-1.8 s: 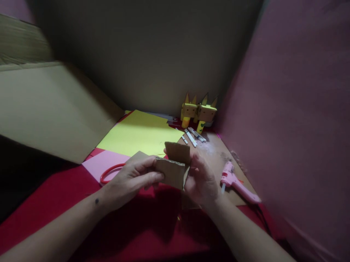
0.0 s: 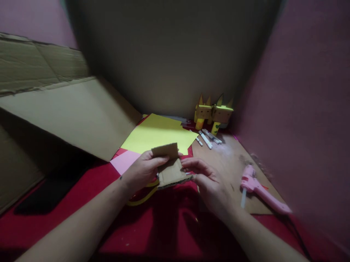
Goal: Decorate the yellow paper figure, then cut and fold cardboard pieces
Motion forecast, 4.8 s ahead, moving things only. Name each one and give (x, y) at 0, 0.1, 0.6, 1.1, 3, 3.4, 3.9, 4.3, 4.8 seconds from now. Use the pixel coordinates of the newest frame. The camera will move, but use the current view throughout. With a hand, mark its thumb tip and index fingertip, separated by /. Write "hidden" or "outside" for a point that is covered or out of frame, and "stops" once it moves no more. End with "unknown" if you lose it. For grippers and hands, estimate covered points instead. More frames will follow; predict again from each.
folded cardboard strip: (171, 169) (170, 174) (184, 199) (184, 201) (193, 193) (197, 196) (198, 196) (194, 193) (189, 194)
left hand: (174, 158)/(180, 153) (175, 159)/(180, 154) (184, 163)/(191, 168) (182, 165)/(188, 172) (177, 173)/(188, 169) (181, 181)/(191, 176) (177, 178)/(192, 174) (186, 174)/(179, 162) (190, 186)/(189, 175)
right hand: (190, 177)/(186, 170) (191, 168)/(188, 163) (176, 195)/(176, 169) (178, 195)/(172, 170) unknown

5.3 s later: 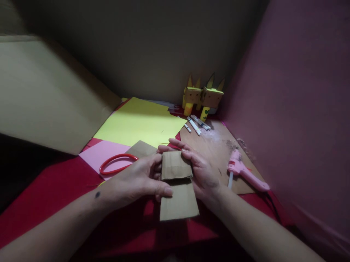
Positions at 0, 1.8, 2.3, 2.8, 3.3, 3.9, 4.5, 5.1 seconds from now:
folded cardboard strip: (178, 185) (168, 165) (171, 164) (169, 167) (162, 166) (160, 167) (156, 163) (161, 160)
left hand: (176, 192)/(181, 163) (164, 156)/(165, 154) (167, 159)/(172, 152) (154, 151)/(160, 131) (155, 139)/(160, 139) (155, 141)/(158, 147) (153, 141)/(153, 146) unknown
right hand: (180, 152)/(172, 142) (174, 161)/(170, 148) (177, 164)/(169, 151) (176, 168)/(169, 153) (170, 177)/(165, 157) (166, 181)/(161, 162) (163, 186)/(154, 175) (162, 175)/(162, 174)

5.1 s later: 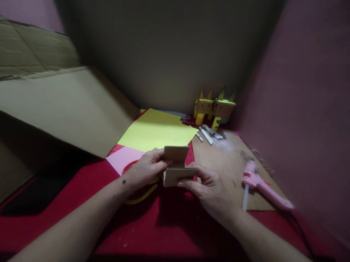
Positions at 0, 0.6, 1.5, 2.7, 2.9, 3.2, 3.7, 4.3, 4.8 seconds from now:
folded cardboard strip: (177, 167) (193, 145) (205, 158) (203, 161) stops
small cardboard square: (159, 155) (159, 155) (159, 155) (151, 158) (152, 159) (153, 154) (149, 130) (157, 128) (161, 130)
large rectangular cardboard sheet: (74, 109) (74, 109) (74, 109) (69, 88) (68, 85) (86, 88) (109, 85) (115, 86) (116, 91)
right hand: (178, 180)/(178, 179) (194, 157)/(190, 153) (222, 172)/(212, 156) (150, 151)/(152, 148) (152, 151)/(155, 147) (153, 144)/(155, 143) (151, 135)/(156, 133) (161, 133)/(167, 133) (161, 135)/(169, 136)

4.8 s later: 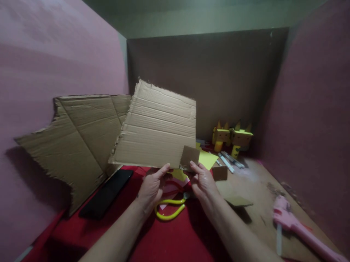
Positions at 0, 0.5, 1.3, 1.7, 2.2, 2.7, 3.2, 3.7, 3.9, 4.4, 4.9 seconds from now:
small cardboard square: (190, 158) (181, 163) (181, 173) (179, 177) (176, 179) (171, 185) (174, 183) (175, 184) (175, 183) (172, 172) (177, 170)
large rectangular cardboard sheet: (159, 129) (151, 132) (168, 134) (185, 133) (193, 134) (172, 144) (175, 145) (175, 147) (177, 144) (197, 123) (223, 148)
left hand: (171, 165)/(169, 166) (177, 168)/(178, 167) (176, 173)/(175, 174) (177, 175)/(176, 170) (171, 175)/(167, 177) (172, 169)/(171, 171) (174, 168)/(172, 171) (176, 167)/(173, 169) (172, 164)/(170, 164) (175, 169)/(175, 162) (180, 164)/(183, 155)
right hand: (189, 162)/(194, 163) (180, 170)/(183, 166) (190, 160)/(186, 162) (188, 161)/(186, 163) (191, 159)/(190, 165) (183, 166)/(181, 164) (184, 164)/(182, 163) (181, 172)/(181, 166) (180, 173)/(181, 164) (182, 168)/(183, 165) (186, 179)/(182, 176)

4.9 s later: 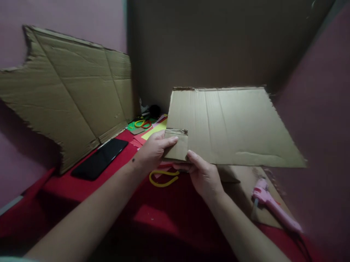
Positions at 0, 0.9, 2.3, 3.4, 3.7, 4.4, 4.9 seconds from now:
small cardboard square: (176, 144) (177, 146) (180, 147) hidden hidden (196, 166) (198, 167)
large rectangular cardboard sheet: (230, 127) (229, 135) (220, 132) (206, 122) (193, 132) (172, 146) (174, 146)
left hand: (181, 138)/(185, 130) (177, 138)/(171, 122) unknown
right hand: (187, 151)/(183, 149) (183, 156)/(180, 154) (186, 156)/(182, 153) (239, 153)/(234, 150) (210, 159)/(209, 156) (200, 166)/(196, 161) (198, 168)/(202, 170)

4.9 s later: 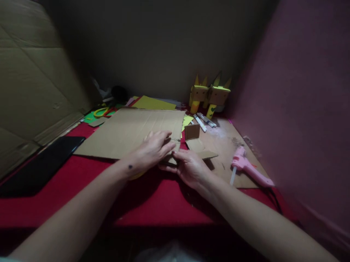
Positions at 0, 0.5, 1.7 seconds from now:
left hand: (170, 145)/(171, 135) (170, 160)/(174, 143) (170, 162)/(173, 146)
right hand: (170, 153)/(173, 154) (171, 154)/(173, 153) (168, 151)/(167, 147)

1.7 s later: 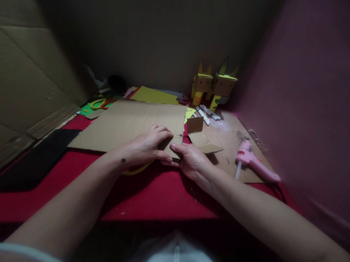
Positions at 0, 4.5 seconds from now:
small cardboard square: (172, 146) (187, 131)
large rectangular cardboard sheet: (136, 127) (112, 16)
red and yellow handled scissors: (137, 169) (151, 165)
left hand: (172, 156)/(174, 140) (150, 162)/(149, 162)
right hand: (169, 144)/(168, 141) (186, 132)/(191, 128)

